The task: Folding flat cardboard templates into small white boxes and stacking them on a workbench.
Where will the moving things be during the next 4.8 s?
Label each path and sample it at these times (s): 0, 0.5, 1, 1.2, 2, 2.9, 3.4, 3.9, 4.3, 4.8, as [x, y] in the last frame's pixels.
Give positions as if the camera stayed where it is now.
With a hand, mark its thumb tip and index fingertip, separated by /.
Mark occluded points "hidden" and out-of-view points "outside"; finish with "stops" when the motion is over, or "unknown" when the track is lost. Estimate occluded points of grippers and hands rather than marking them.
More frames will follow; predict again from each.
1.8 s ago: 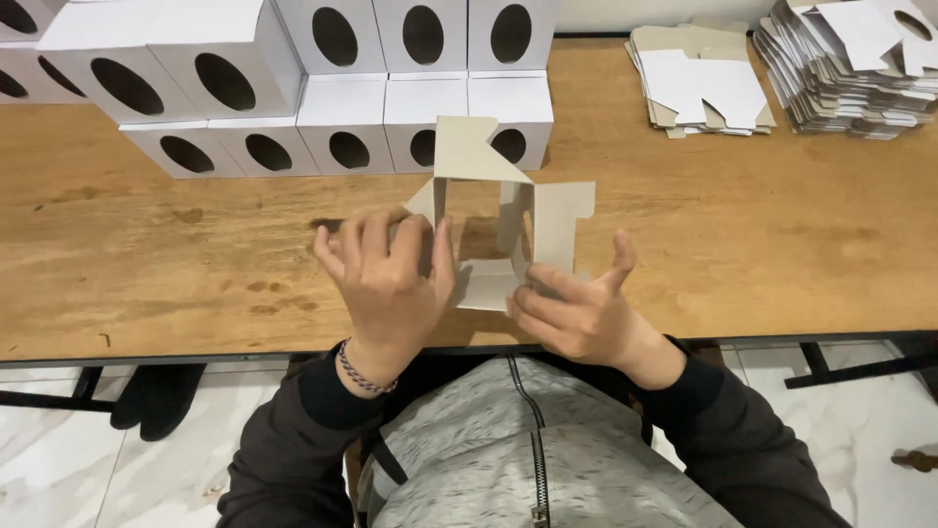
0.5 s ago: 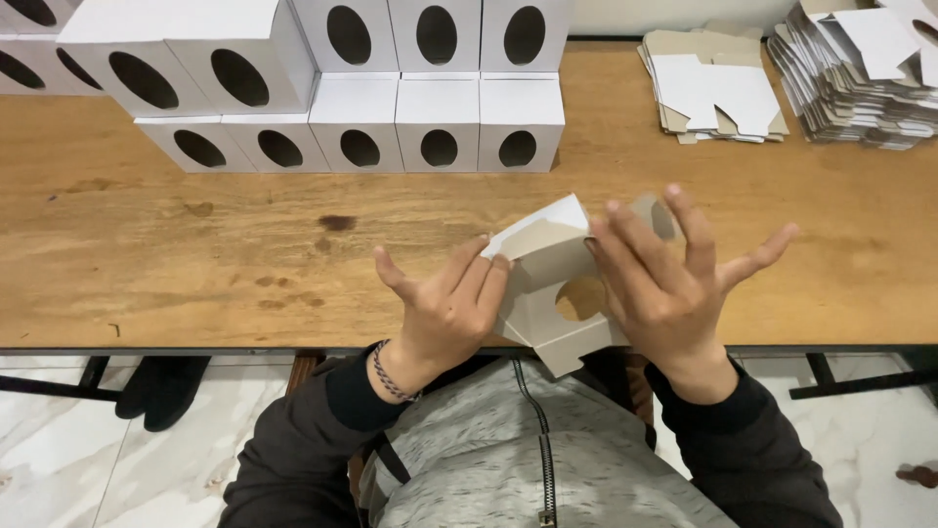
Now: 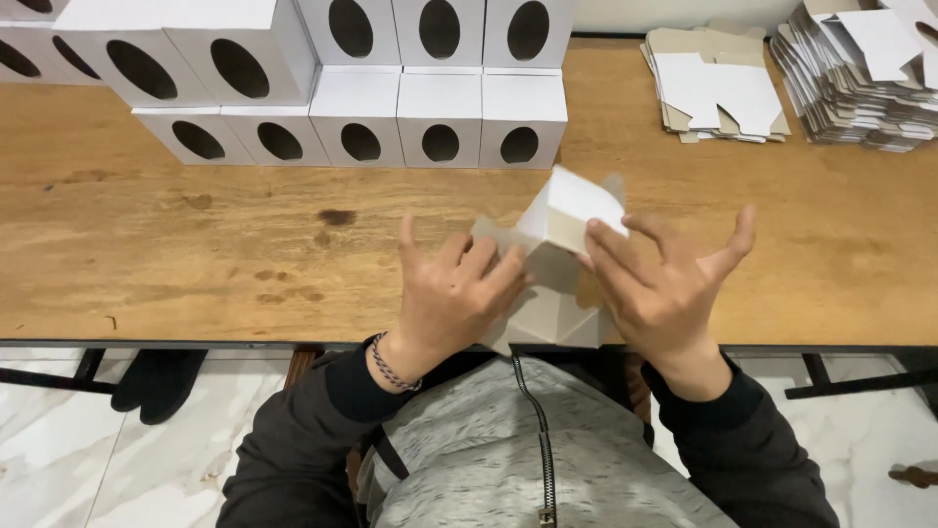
white cardboard box with oval window: [551, 257] [501, 207] [506, 194] [504, 185] [574, 251] [533, 238] [527, 231] [530, 233] [524, 218] [521, 222]
left hand: [518, 255]/[509, 255] [455, 254]/[482, 216] [457, 245]/[472, 207] [448, 241]/[463, 204] [529, 306]/[515, 229] [498, 288]/[507, 273] [520, 262]/[522, 260] [507, 256]/[488, 255] [536, 266]/[547, 255] [456, 214]/[489, 191]
right hand: [585, 251]/[587, 240] [556, 261]/[585, 207] [571, 248]/[565, 235] [533, 270]/[563, 239] [573, 297]/[687, 142] [571, 254]/[578, 282] [553, 247]/[542, 248] [542, 240]/[562, 246] [565, 270]/[525, 231] [593, 227]/[577, 226]

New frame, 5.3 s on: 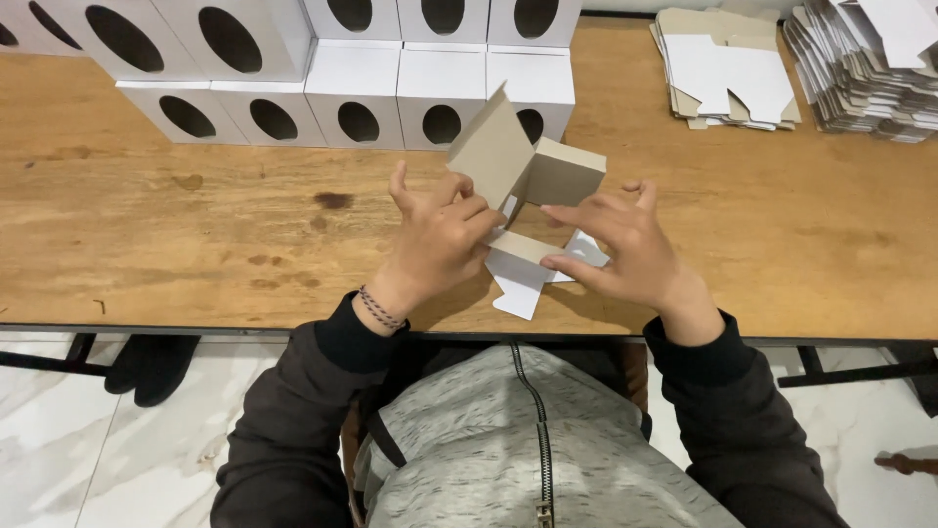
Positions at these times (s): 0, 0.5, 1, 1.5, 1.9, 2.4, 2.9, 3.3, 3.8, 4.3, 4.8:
white cardboard box with oval window: [533, 214] [534, 215] [535, 210] [537, 211] [538, 230] [533, 233] [534, 231] [549, 227] [543, 254] [550, 263] [557, 206]
left hand: [481, 226]/[495, 224] [523, 246]/[519, 225] [515, 231]/[515, 236] [494, 218]/[504, 228] [510, 225]/[496, 179] [488, 239]/[514, 195] [492, 235]/[522, 183] [517, 219]/[524, 182] [522, 239]/[530, 244] [530, 247]/[503, 251] [537, 256]/[519, 268]
right hand: [546, 259]/[545, 217] [549, 261]/[545, 246] [533, 242]/[539, 240] [563, 239]/[571, 236] [542, 253]/[523, 244] [598, 218]/[575, 214] [565, 206]/[566, 183] [578, 220]/[582, 182] [564, 234]/[556, 244] [590, 244]/[605, 238] [607, 204]/[656, 133]

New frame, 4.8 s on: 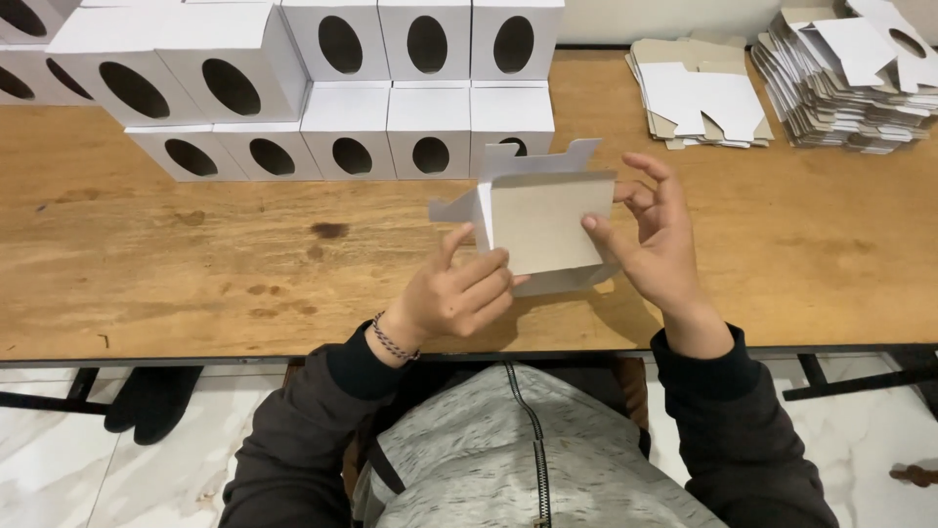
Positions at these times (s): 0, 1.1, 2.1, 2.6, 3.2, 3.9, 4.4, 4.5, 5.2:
white cardboard box with oval window: [539, 227] [528, 275] [528, 266] [565, 240] [521, 264] [527, 257] [547, 260] [556, 262] [512, 178]
left hand: [523, 275]/[507, 287] [516, 284]/[527, 249] [510, 306]/[508, 308] [498, 289]/[494, 254] [509, 286]/[495, 289] [452, 226]/[458, 229] [478, 244]/[443, 169] [482, 259]/[463, 187] [483, 242]/[439, 194]
right hand: [587, 224]/[626, 157] [555, 235]/[555, 221] [554, 318]/[563, 311] [598, 273]/[616, 275] [590, 287]/[607, 290] [591, 254]/[619, 169] [608, 228]/[651, 214] [620, 220]/[663, 208] [509, 305]/[550, 247]

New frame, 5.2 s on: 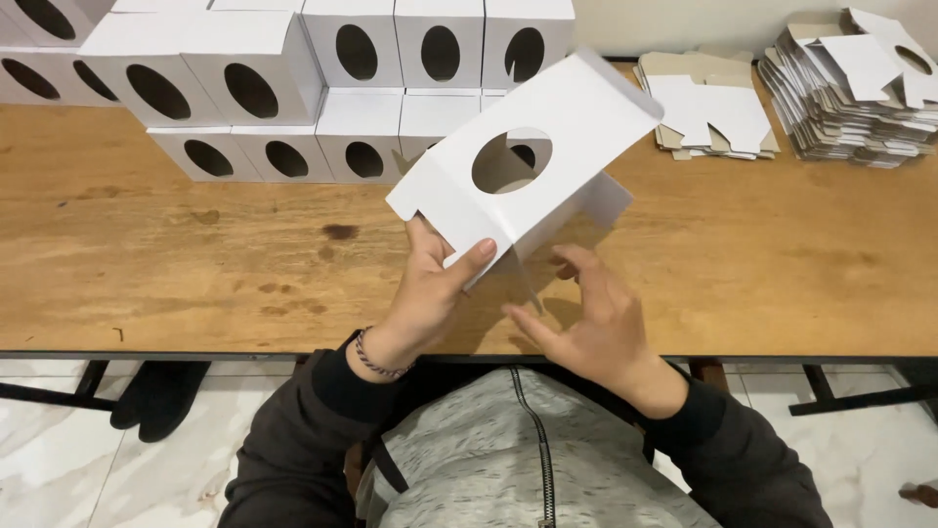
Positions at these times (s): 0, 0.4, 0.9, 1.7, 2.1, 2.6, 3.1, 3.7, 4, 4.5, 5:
white cardboard box with oval window: [522, 183] [554, 208] [520, 250] [502, 254] [490, 251] [483, 242] [483, 241] [486, 244] [502, 260] [506, 269] [509, 256]
left hand: [492, 245]/[450, 198] [529, 363]/[554, 336] [522, 313]/[487, 197] [501, 284]/[515, 222] [492, 288]/[517, 233] [498, 293]/[519, 232] [497, 294]/[514, 230] [497, 287]/[511, 218] [494, 287]/[508, 220] [523, 305]/[543, 243] [525, 286]/[530, 227]
right hand: [516, 307]/[558, 251] [621, 227]/[623, 223] [581, 254]/[563, 249] [551, 297]/[543, 301] [533, 312]/[529, 297] [528, 290]/[531, 283] [530, 289]/[533, 287] [534, 283]/[529, 273] [527, 290]/[547, 239] [550, 278]/[556, 273] [562, 268]/[570, 260]

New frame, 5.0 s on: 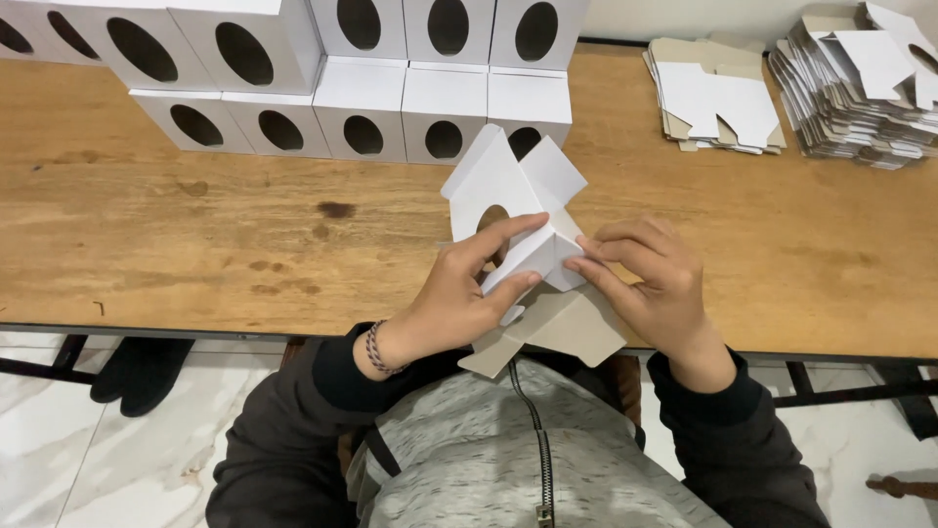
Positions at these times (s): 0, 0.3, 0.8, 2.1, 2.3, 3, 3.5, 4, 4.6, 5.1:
white cardboard box with oval window: [520, 243] [524, 221] [520, 216] [525, 224] [528, 224] [527, 214] stops
left hand: [536, 275]/[544, 213] [495, 226]/[460, 158] [471, 208]/[488, 192] [542, 311]/[538, 237] [526, 299]/[522, 238] [519, 268]/[501, 203] [528, 270]/[527, 230] [537, 276]/[540, 242] stops
right hand: [574, 258]/[583, 250] [523, 370]/[522, 330] [544, 337]/[531, 328] [540, 310]/[553, 262] [555, 316]/[569, 274] [606, 269]/[658, 245] [573, 300]/[586, 258] [566, 272]/[586, 260] [566, 273]/[611, 230] [570, 278]/[612, 233]

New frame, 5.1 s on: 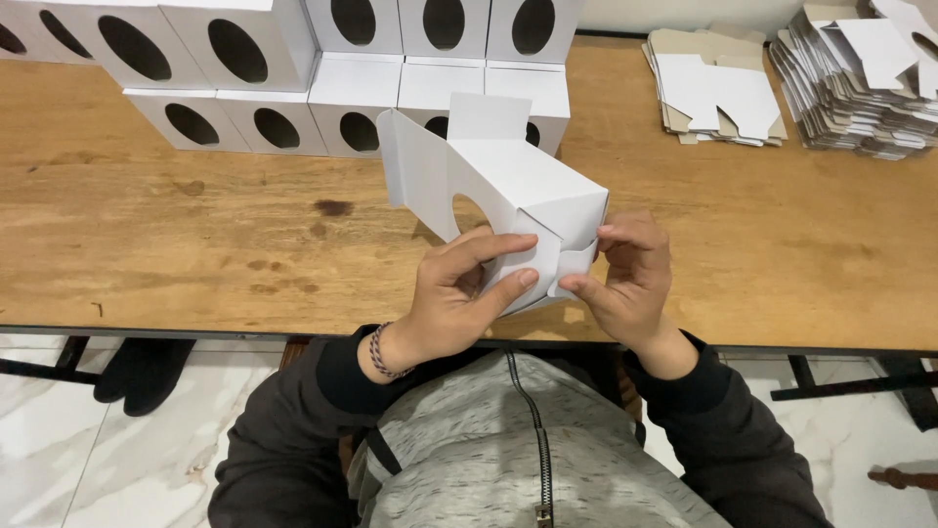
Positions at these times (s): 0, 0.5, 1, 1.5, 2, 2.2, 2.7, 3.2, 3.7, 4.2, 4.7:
white cardboard box with oval window: [520, 211] [521, 216] [550, 229] [556, 239] [552, 234] [546, 231] [547, 236] [537, 213] [555, 192] [520, 253] [521, 261]
left hand: [530, 277]/[532, 240] [538, 273]/[540, 236] [528, 282]/[498, 184] [529, 290]/[507, 188] [520, 268]/[492, 188] [525, 266]/[494, 186] [520, 265]/[499, 189] [513, 295]/[462, 231] [531, 279]/[484, 189] [511, 307]/[477, 203] [501, 308]/[466, 268]
right hand: [568, 274]/[609, 228] [574, 251]/[607, 220] [615, 259]/[587, 241] [592, 250]/[587, 270] [565, 277]/[606, 271] [560, 274]/[603, 269] [583, 261]/[594, 295] [631, 202]/[557, 192] [564, 240]/[647, 159] [536, 273]/[550, 207] [540, 302]/[572, 292]

